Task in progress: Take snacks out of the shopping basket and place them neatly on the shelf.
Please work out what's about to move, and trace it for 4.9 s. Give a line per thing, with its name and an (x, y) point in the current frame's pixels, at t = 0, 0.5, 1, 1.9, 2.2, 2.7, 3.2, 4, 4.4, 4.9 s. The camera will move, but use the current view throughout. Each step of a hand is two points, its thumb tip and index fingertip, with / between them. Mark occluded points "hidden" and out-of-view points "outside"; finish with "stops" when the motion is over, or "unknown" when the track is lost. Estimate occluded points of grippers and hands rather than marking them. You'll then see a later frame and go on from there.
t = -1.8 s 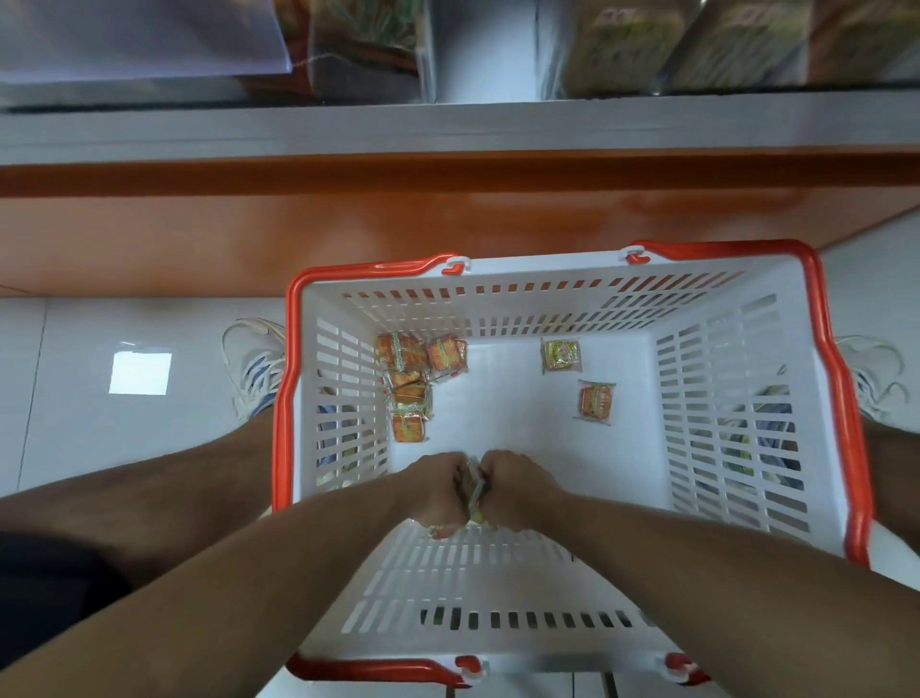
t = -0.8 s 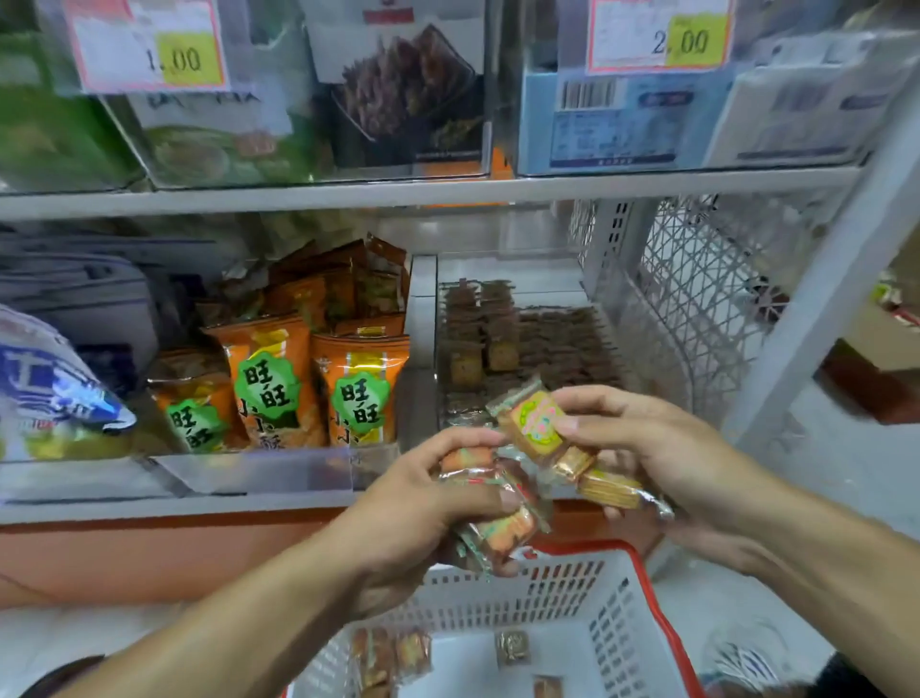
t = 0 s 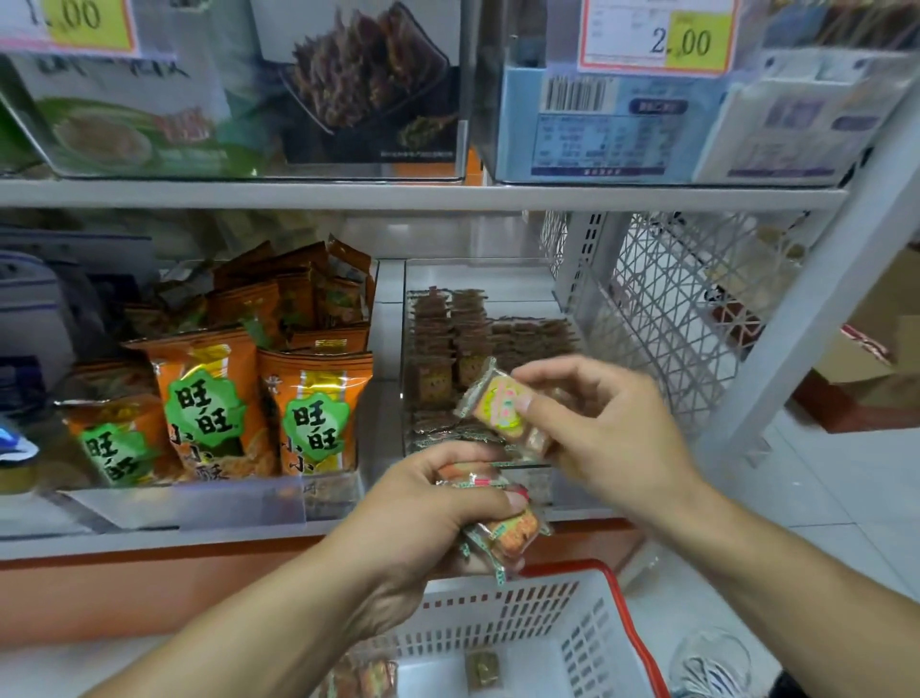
bunch of small wrapped biscuits: (494, 521) (496, 522) (498, 520) (478, 504) (500, 552) (502, 572) (523, 546) (509, 565) (498, 555) (501, 591)
handful of small wrapped biscuits: (543, 439) hidden hidden (525, 399) (531, 488) (547, 486) (565, 456) (549, 485) (562, 493) (540, 532)
wrapped biscuit with yellow label: (500, 402) (493, 389) (488, 382) (476, 381) stops
left hand: (529, 519)/(519, 475) (522, 513)/(509, 470) (521, 503)/(507, 459) (502, 497)/(501, 456) (531, 529)/(519, 485) (537, 561)/(530, 523) (562, 550)/(563, 510) (553, 563)/(552, 496) (540, 565)/(536, 462) (536, 600)/(495, 436)
right hand: (519, 396)/(515, 377) (486, 384)/(455, 362) (497, 399)/(501, 393) (486, 323)/(501, 359) (503, 370)/(499, 449) (552, 517)/(506, 447) (556, 494)/(565, 457) (550, 491)/(512, 474) (560, 502)/(519, 479) (544, 561)/(516, 524)

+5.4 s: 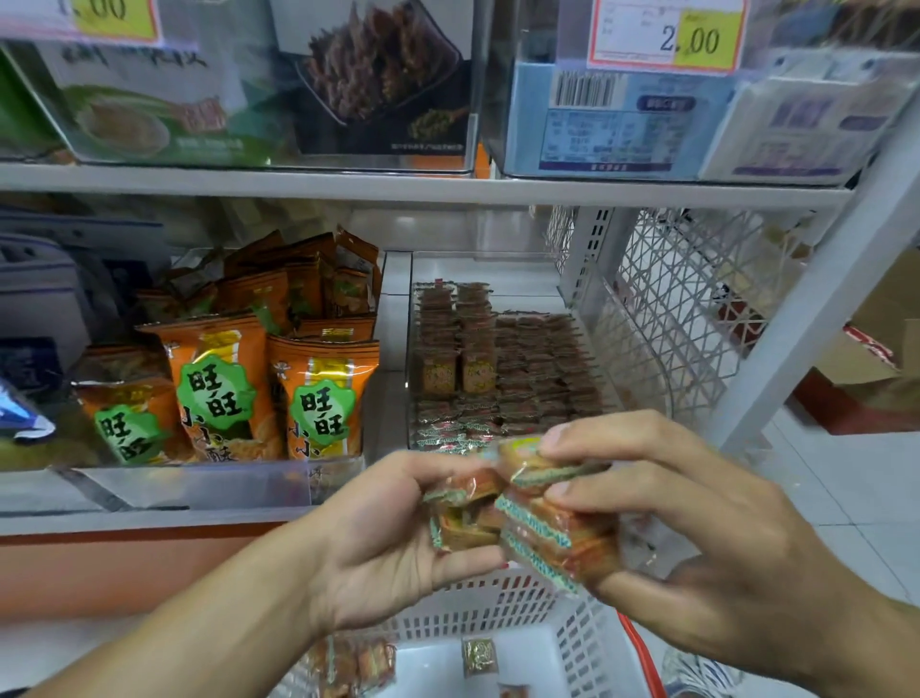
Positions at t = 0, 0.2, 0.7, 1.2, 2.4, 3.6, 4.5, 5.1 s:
bunch of small wrapped biscuits: (463, 511) (456, 505) (456, 488) (466, 509) (479, 407) (482, 421) (493, 426) (497, 455)
handful of small wrapped biscuits: (558, 521) (538, 530) (582, 529) (547, 588) (517, 302) (504, 301) stops
left hand: (497, 484)/(540, 481) (495, 424)/(535, 455) (504, 515)/(498, 458) (513, 553)/(511, 496) (527, 438)/(488, 379) (528, 457)/(494, 398) (497, 432)/(484, 362) (468, 472)/(492, 405)
right hand: (557, 524)/(552, 476) (554, 539)/(540, 504) (566, 589)/(538, 509) (569, 639)/(517, 549) (514, 305)/(520, 296) (514, 318)/(517, 283) (526, 426)/(505, 416) (530, 482)/(533, 420)

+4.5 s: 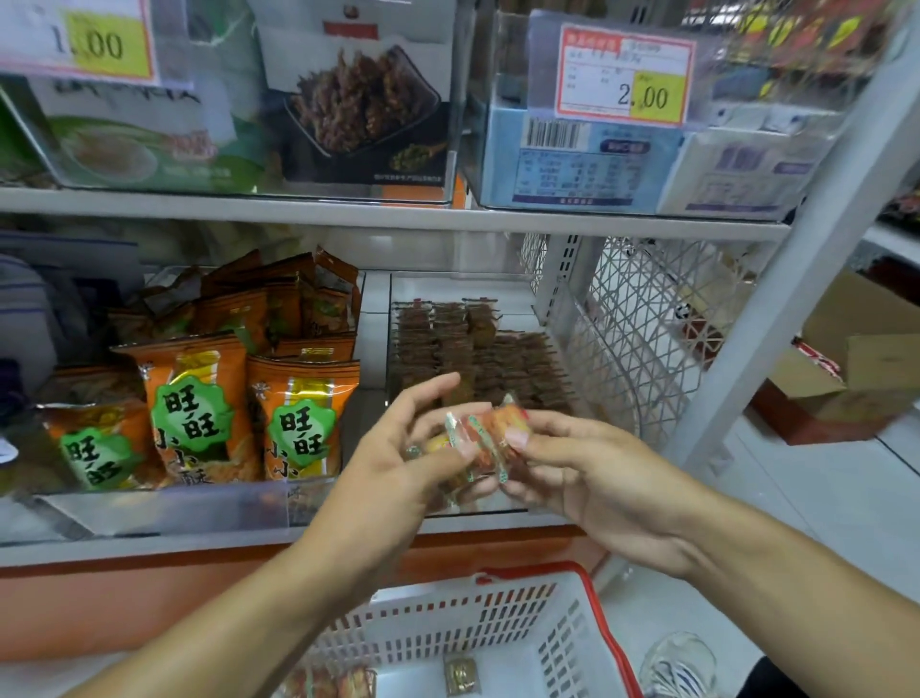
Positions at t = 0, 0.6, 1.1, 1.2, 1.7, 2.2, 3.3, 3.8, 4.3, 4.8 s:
bunch of small wrapped biscuits: (471, 443) (476, 471) (475, 459) (475, 460) (474, 464) (470, 514) (485, 323) (481, 335) (487, 348) (487, 348)
left hand: (476, 449)/(462, 381) (448, 489)/(470, 422) (479, 469)/(479, 433) (494, 488)/(476, 428) (419, 505)/(463, 400) (474, 417)/(492, 443) (516, 494)/(503, 424) (506, 505)/(511, 443) outside outside
right hand: (503, 442)/(483, 433) (507, 497)/(510, 436) (492, 464)/(486, 410) (481, 499)/(487, 421) (503, 501)/(497, 419) (474, 554)/(447, 469) (491, 349)/(481, 307) (485, 342)/(481, 304) (467, 622)/(445, 622) outside

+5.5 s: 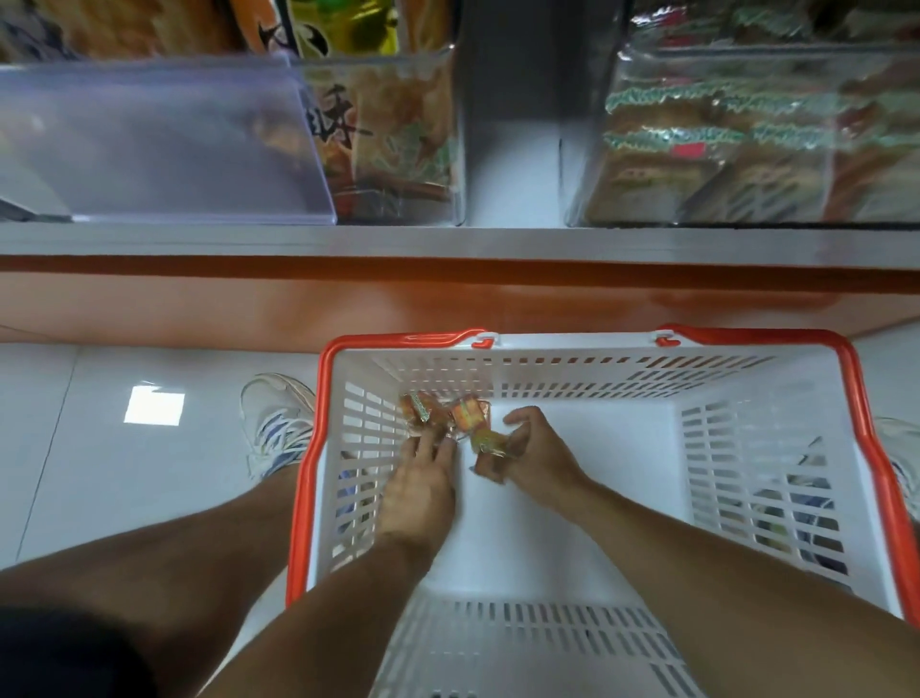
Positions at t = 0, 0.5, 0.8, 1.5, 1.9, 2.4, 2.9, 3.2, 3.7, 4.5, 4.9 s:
yellow-green wrapped biscuit: (490, 442) (476, 410) (483, 411) hidden hidden hidden hidden hidden hidden hidden hidden
orange wrapped biscuit: (489, 466) (520, 484) (559, 506) hidden hidden hidden hidden hidden hidden hidden hidden
bunch of orange wrapped biscuits: hidden (446, 456) (450, 448) (640, 409) (779, 312) hidden hidden hidden hidden hidden hidden
orange wrapped biscuit: (469, 416) (450, 430) (458, 425) (481, 430) stops
left hand: (436, 475)/(453, 443) (465, 465)/(444, 420) (464, 467)/(448, 422) (683, 383)/(780, 279) (899, 27)/outside unknown
right hand: (478, 466)/(503, 429) (445, 428)/(459, 415) (456, 422)/(465, 407) (829, 396)/(848, 289) outside unknown

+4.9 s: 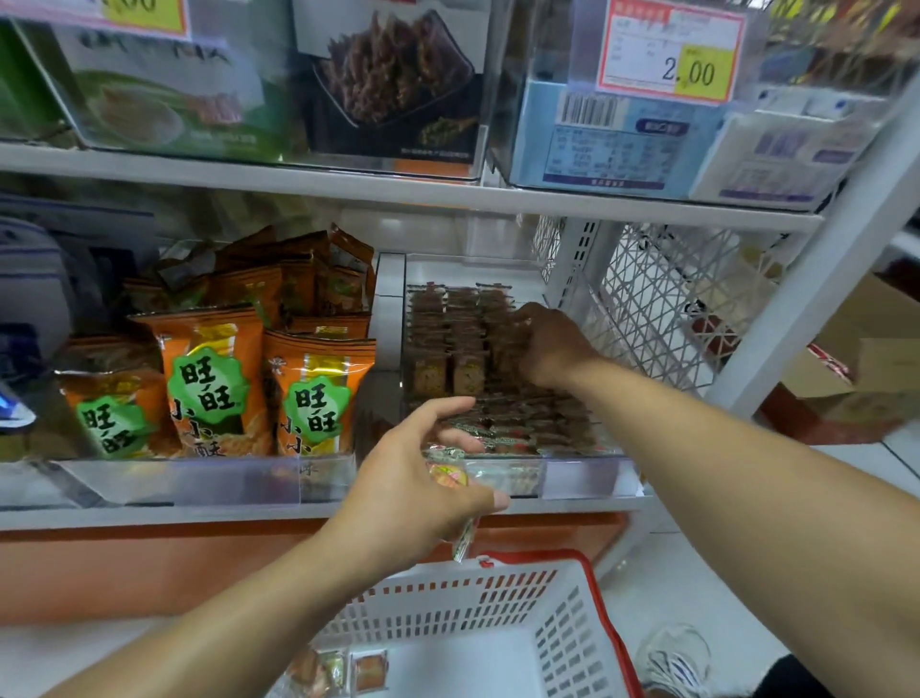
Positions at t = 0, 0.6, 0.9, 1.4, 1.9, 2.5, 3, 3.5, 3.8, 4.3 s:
yellow-green wrapped biscuit: (510, 343) (502, 352) (503, 354) (508, 371) stops
bunch of orange wrapped biscuits: (450, 482) (446, 483) (444, 484) (446, 514) (429, 613) (354, 606) (334, 630) (377, 579) (421, 544) (446, 512)
left hand: (509, 501)/(478, 392) (502, 498)/(474, 401) (496, 496)/(468, 404) (500, 507)/(478, 449) (475, 575)/(433, 481) (361, 562)/(381, 565) (372, 581)/(366, 545) (394, 518)/(440, 533) (429, 514)/(447, 497) (420, 503)/(423, 480)
right hand: (516, 364)/(515, 322) (523, 357)/(507, 314) (517, 351)/(502, 326) (515, 347)/(516, 310) (396, 443)/(400, 439) (386, 469)/(390, 439) (369, 515)/(368, 479) (451, 559)/(410, 514) (458, 567)/(439, 484) (500, 473)/(474, 477)

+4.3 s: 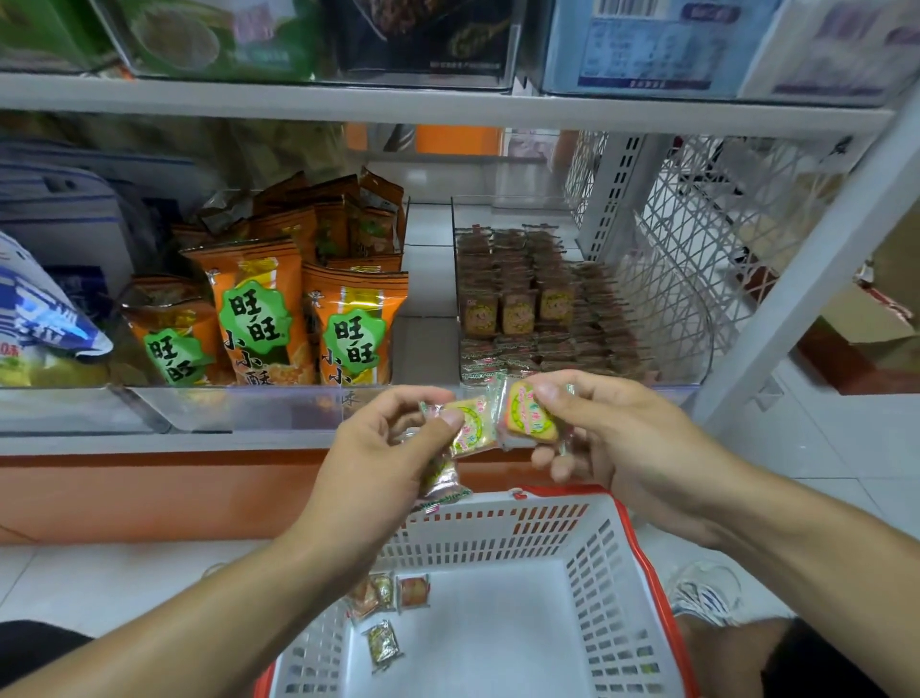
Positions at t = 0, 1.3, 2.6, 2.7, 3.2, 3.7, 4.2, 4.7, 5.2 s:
bunch of orange wrapped biscuits: (482, 427) (485, 422) (554, 244) (553, 245) (546, 245) (549, 236) (549, 240) hidden hidden
small pile of wrapped biscuits: (371, 594) (371, 594) (371, 594) (371, 594) (371, 594) (371, 594) (371, 594) (371, 594) (384, 581)
left hand: (457, 416)/(459, 399) (435, 381)/(461, 355) (541, 398)/(508, 308) (539, 401)/(509, 309) (539, 405)/(515, 317) (536, 413)/(521, 331) (527, 438)/(533, 388) (354, 665)/(370, 605) (376, 596)/(378, 564)
right hand: (533, 391)/(508, 398) (509, 443)/(486, 438) (556, 244)/(558, 209) (551, 239)/(559, 213) (558, 250)/(544, 232) (563, 233)/(549, 209) (571, 285)/(556, 253) (462, 609)/(449, 584) (411, 593)/(417, 587)

